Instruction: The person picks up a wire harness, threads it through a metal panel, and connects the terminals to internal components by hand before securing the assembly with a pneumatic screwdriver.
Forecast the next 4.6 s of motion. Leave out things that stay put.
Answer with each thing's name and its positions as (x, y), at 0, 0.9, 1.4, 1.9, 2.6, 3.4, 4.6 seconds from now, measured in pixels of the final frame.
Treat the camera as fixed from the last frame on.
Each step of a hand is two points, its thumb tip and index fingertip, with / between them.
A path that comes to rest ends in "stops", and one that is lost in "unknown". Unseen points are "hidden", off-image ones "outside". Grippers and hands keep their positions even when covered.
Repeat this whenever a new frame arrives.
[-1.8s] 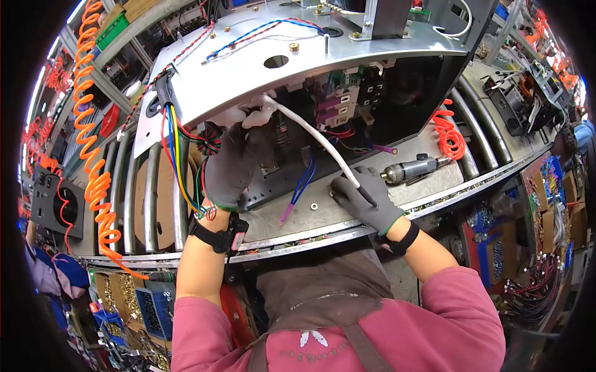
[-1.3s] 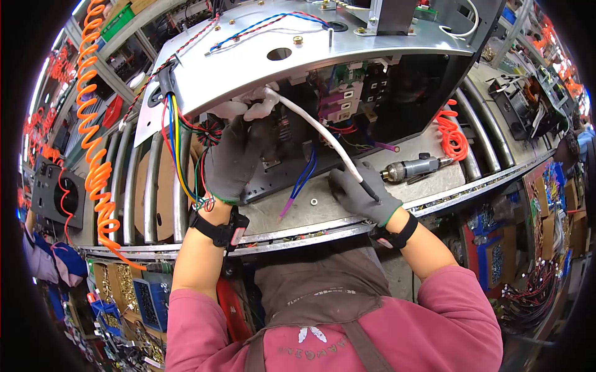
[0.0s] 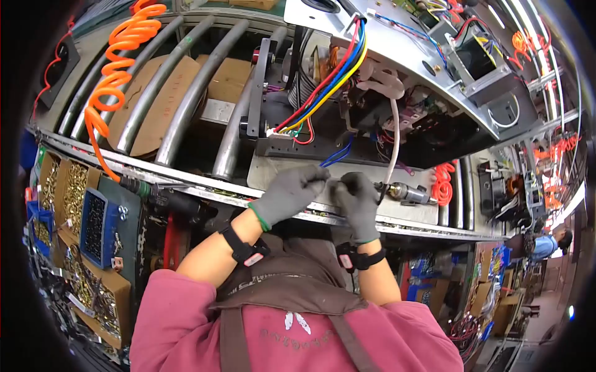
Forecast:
left hand: (320, 183)/(323, 173) (315, 181)/(320, 172) (332, 96)/(339, 75) (342, 97)/(346, 87) (343, 93)/(345, 83) (343, 104)/(357, 96) (331, 113)/(334, 101)
right hand: (341, 186)/(344, 181) (325, 182)/(327, 173) (339, 133)/(346, 111) (346, 131)/(346, 112) (345, 142)/(347, 119) (346, 129)/(353, 108) (349, 131)/(347, 120)

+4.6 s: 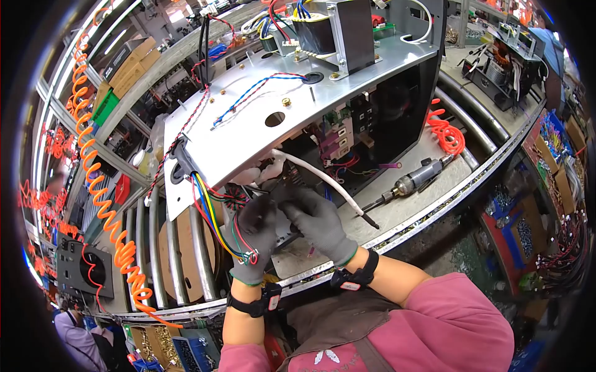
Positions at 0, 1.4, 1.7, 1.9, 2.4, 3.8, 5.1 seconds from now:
pneumatic screwdriver: (417, 179) (417, 179) (417, 179) (417, 179) (414, 181) (360, 244) (347, 254)
left hand: (266, 206)/(262, 194) (274, 178)/(274, 174) (274, 187)/(272, 176) (274, 191)/(274, 177) (290, 183)/(279, 169) (287, 187)/(265, 163) (280, 185)/(272, 166)
right hand: (288, 207)/(287, 194) (286, 212)/(288, 183) (282, 213)/(289, 176) (284, 214)/(288, 181) (418, 192)/(413, 167) (343, 246)/(349, 262) (328, 250)/(323, 263)

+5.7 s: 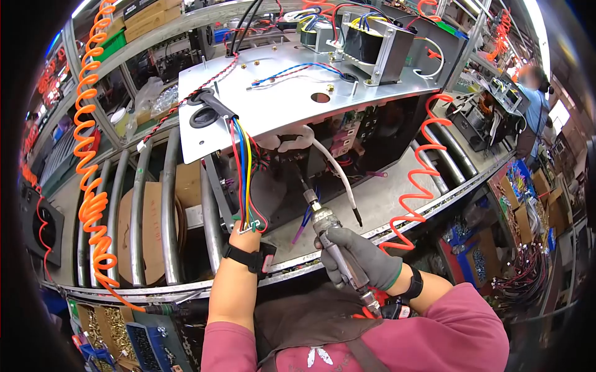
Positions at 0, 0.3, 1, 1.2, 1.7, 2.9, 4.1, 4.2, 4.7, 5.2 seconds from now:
long metal wrench: hidden hidden hidden hidden hidden outside (159, 298) (180, 243) (210, 179) hidden
left hand: (282, 170)/(272, 152) (283, 173)/(275, 157) (285, 175)/(278, 151) (288, 174)/(281, 150) (280, 175)/(281, 159) (179, 353)/(172, 348) (145, 293)/(148, 276) (179, 235)/(182, 221) (233, 168)/(231, 157) (228, 150)/(228, 138)
right hand: (327, 232)/(318, 247) (327, 232)/(319, 246) (326, 232)/(318, 246) (328, 229)/(318, 245) (332, 227)/(317, 244) (342, 208)/(324, 236) (342, 212)/(322, 240) (342, 213)/(322, 240) (338, 214)/(319, 240) (343, 216)/(321, 240)

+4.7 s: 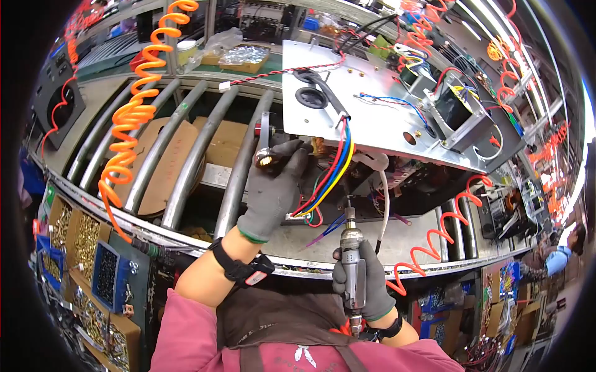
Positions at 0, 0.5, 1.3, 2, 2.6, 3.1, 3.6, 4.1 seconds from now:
left hand: (302, 155)/(303, 144) (301, 136)/(304, 125) (282, 115)/(298, 120) (269, 112)/(288, 119) (274, 115)/(286, 117) (290, 117)/(304, 122) (294, 121)/(310, 130) (287, 117)/(304, 125)
right hand: (366, 240)/(338, 255) (370, 244)/(341, 256) (351, 249)/(341, 265) stops

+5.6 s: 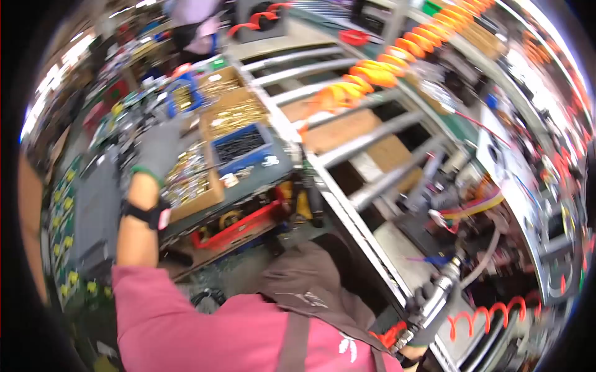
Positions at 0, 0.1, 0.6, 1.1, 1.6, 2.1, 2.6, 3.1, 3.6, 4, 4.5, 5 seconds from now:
pneumatic screwdriver: (440, 293) (436, 294) (433, 293) (432, 293) (429, 291) (427, 292) (428, 292) (431, 292) (423, 293) (426, 287) (426, 290) (427, 293)
left hand: (198, 136)/(186, 125) (198, 148)/(188, 138) (326, 205)/(330, 175) (458, 226)/(467, 214) (463, 231)/(474, 219) (463, 233)/(472, 225) (467, 236)/(475, 210) (463, 234)/(475, 213) (471, 235)/(487, 214) (462, 226)/(475, 209) (469, 232)/(479, 216) (460, 234)/(466, 233)
right hand: (457, 282)/(435, 274) (456, 283)/(435, 276) (455, 282)/(437, 275) (453, 281)/(436, 275) (446, 279)/(433, 275) (444, 279)/(431, 276) (446, 280)/(432, 275) (448, 279)/(433, 274) (448, 278)/(432, 276) (448, 276)/(430, 274) (449, 276)/(430, 277) (444, 278)/(429, 275)

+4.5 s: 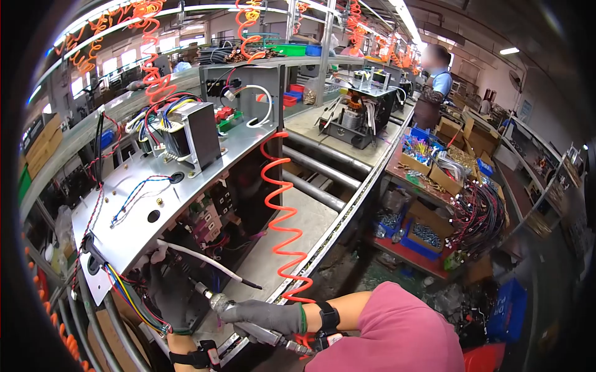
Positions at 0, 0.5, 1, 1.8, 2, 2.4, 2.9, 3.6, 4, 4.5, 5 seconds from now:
pneumatic screwdriver: (244, 320) (249, 314) (250, 313) (308, 343) (307, 336) stops
white sleeved cable: (207, 259) (207, 259) (207, 259) (207, 259) (207, 259) (203, 271) (192, 261) (178, 247) (178, 248) (200, 264) (200, 264)
left hand: (181, 270)/(164, 256) (184, 279)/(182, 272) (176, 276)/(158, 260) (143, 284)/(121, 268) (136, 284)/(127, 264) (126, 274)/(114, 255) (136, 256)/(133, 247) (159, 280)/(147, 268) (162, 267)/(157, 256) (152, 304)/(137, 292) (156, 314)/(137, 302)
right hand: (221, 313)/(228, 326) (225, 316)/(227, 323) (226, 316)/(228, 322) (305, 349)/(284, 339) (241, 310)/(229, 298) (162, 252)/(159, 242) (152, 241)/(153, 232) (180, 242)/(183, 227) (176, 259)/(173, 240) (189, 242)/(188, 226) (204, 178)/(204, 186)

